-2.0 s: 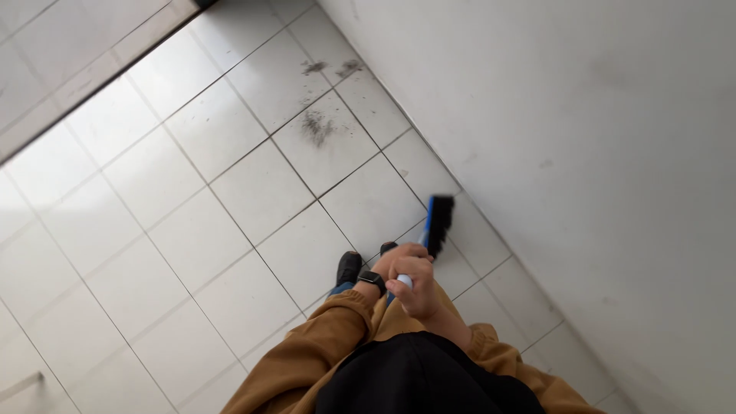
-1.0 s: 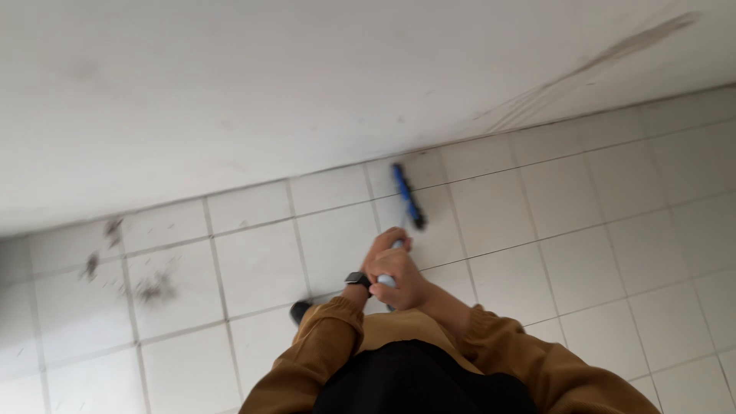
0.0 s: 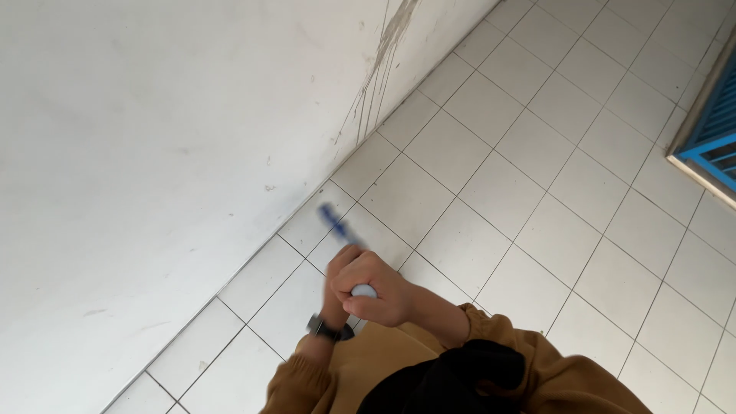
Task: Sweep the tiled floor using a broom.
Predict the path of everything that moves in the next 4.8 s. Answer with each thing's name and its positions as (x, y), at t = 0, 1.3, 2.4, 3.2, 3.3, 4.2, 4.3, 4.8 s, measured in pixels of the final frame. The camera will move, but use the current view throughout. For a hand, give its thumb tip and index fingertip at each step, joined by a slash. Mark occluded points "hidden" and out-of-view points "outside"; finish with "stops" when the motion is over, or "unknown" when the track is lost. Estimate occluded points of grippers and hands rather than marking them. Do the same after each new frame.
blue broom with black bristles: (343, 230) (474, 97) (455, 60) (493, 83) (478, 100) (593, 109) (591, 109) (628, 101)
left hand: (369, 266)/(363, 263) (484, 149)/(478, 152) (484, 104)/(478, 109) (512, 128)/(511, 138) (499, 140)/(498, 147) (595, 161)/(587, 163) (596, 156)/(587, 162) (628, 148)/(623, 152)
right hand: (355, 305)/(365, 301) (498, 178)/(498, 175) (533, 71)/(531, 80) (564, 111)/(561, 114) (558, 118)/(554, 122) (626, 151)/(625, 154) (645, 151)/(639, 153) outside/(735, 136)

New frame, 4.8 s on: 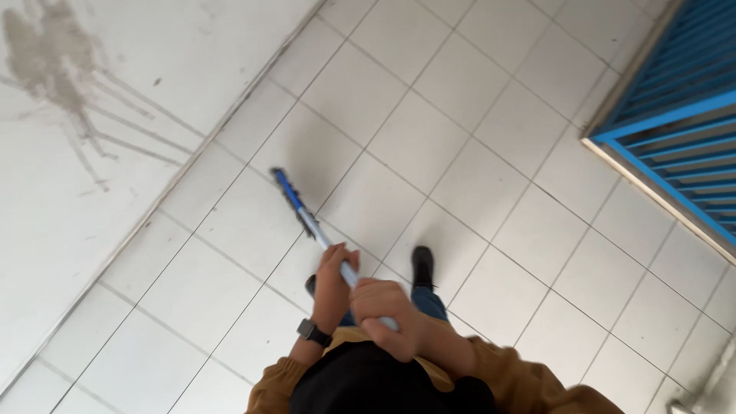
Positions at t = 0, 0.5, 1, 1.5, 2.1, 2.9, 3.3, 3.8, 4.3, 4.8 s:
blue broom with black bristles: (306, 216) (570, 143) (441, 192) (412, 214) (409, 263) (519, 337) (520, 324) outside outside outside
left hand: (356, 254)/(350, 260) (549, 216)/(540, 214) (479, 223)/(474, 230) (492, 239)/(491, 228) (455, 273)/(451, 270) (561, 321)/(561, 314) (528, 335)/(526, 330) (408, 398)/(402, 398) outside/(512, 404) outside
right hand: (372, 331)/(378, 327) (533, 259)/(540, 256) (547, 240)/(540, 249) (581, 244)/(585, 256) (480, 318)/(481, 321) (646, 411)/outside (563, 392)/(564, 392) outside outside outside

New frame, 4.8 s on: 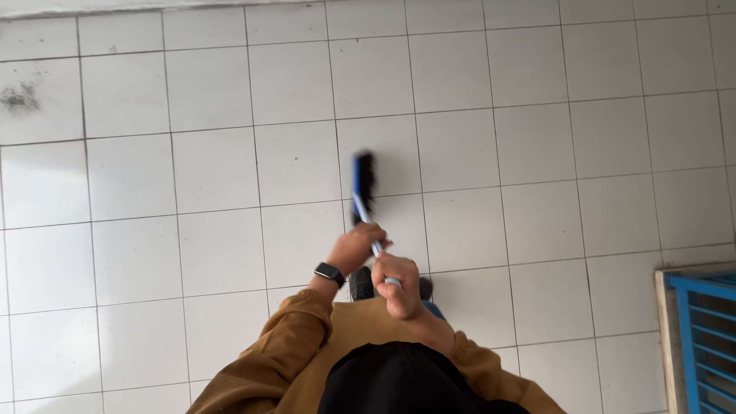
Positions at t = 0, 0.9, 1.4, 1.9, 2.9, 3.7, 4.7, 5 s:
blue broom with black bristles: (360, 201) (599, 119) (457, 36) outside outside outside outside outside
left hand: (386, 248)/(384, 244) (579, 181)/(580, 172) (480, 98)/(484, 96) (570, 47)/(567, 45) outside outside outside outside
right hand: (383, 287)/(388, 286) (605, 151)/(601, 161) (563, 68)/(561, 82) outside/(577, 7) outside outside outside outside

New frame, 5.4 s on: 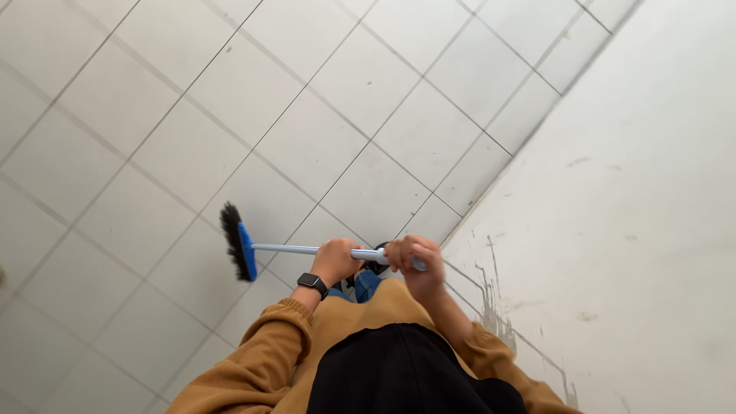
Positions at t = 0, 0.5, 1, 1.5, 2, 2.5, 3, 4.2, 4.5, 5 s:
blue broom with black bristles: (253, 246) (343, 224) (379, 204) (258, 259) (387, 162) (467, 93) (250, 158) (215, 47) (147, 122) (263, 67)
left hand: (368, 254)/(360, 260) (437, 233)/(432, 243) (482, 244)/(473, 233) (400, 248)/(389, 261) (474, 181)/(473, 188) (557, 134)/(532, 134) (328, 113)/(325, 130) (395, 57)/(356, 49) (301, 98)/(279, 90) (357, 74)/(347, 61)
right hand: (418, 247)/(412, 265) (462, 259)/(466, 276) (568, 276)/(535, 286) (482, 275)/(459, 287) (544, 179)/(539, 199) (661, 117)/(639, 140) (351, 65)/(358, 90) outside outside/(342, 23) outside/(383, 11)

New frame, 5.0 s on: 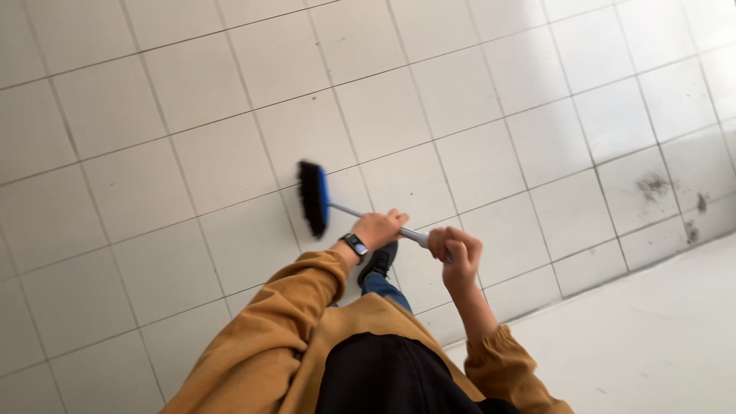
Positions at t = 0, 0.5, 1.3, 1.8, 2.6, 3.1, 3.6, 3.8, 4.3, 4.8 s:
blue broom with black bristles: (328, 205) (504, 195) (233, 178) (362, 118) (159, 114) (242, 72) (386, 70) (310, 57) (92, 76) outside
left hand: (402, 236)/(400, 221) (521, 237)/(527, 223) (308, 187)/(303, 184) (416, 169)/(413, 164) (282, 135)/(272, 130) (322, 125)/(316, 117) (407, 117)/(410, 127) (392, 106)/(388, 96) (200, 105)/(193, 100) (317, 33)/(312, 28)
right hand: (450, 241)/(449, 256) (562, 244)/(554, 255) (342, 175)/(334, 187) (437, 166)/(429, 178) (313, 91)/(311, 116) (330, 101)/(316, 109) (377, 91)/(376, 102) (391, 8)/(394, 36) (203, 70)/(203, 87) outside

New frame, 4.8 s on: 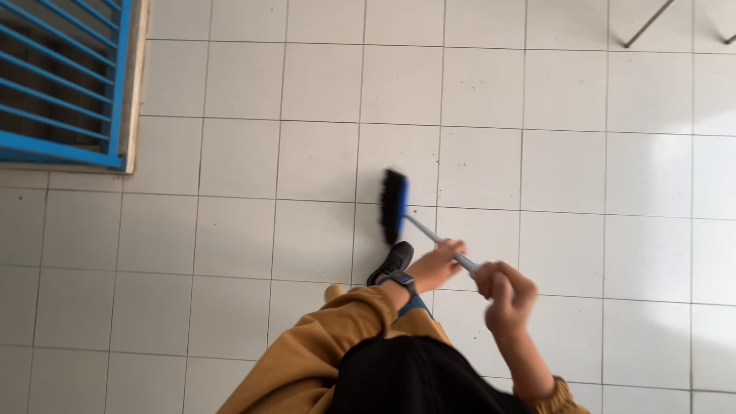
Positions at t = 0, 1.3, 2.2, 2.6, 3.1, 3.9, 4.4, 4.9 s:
blue broom with black bristles: (404, 214) (232, 154) (207, 45) (219, 70) (364, 115) (303, 9) (461, 34) outside
left hand: (463, 264)/(459, 258) (316, 196)/(312, 192) (303, 124)/(294, 116) (273, 136)/(270, 139) (396, 182)/(392, 182) (342, 93)/(339, 93) (475, 115)/(468, 114) outside
right hand: (498, 274)/(484, 288) (328, 182)/(323, 181) (265, 96)/(277, 112) (248, 124)/(245, 123) (364, 169)/(367, 179) (339, 65)/(339, 75) (482, 71)/(474, 89) outside

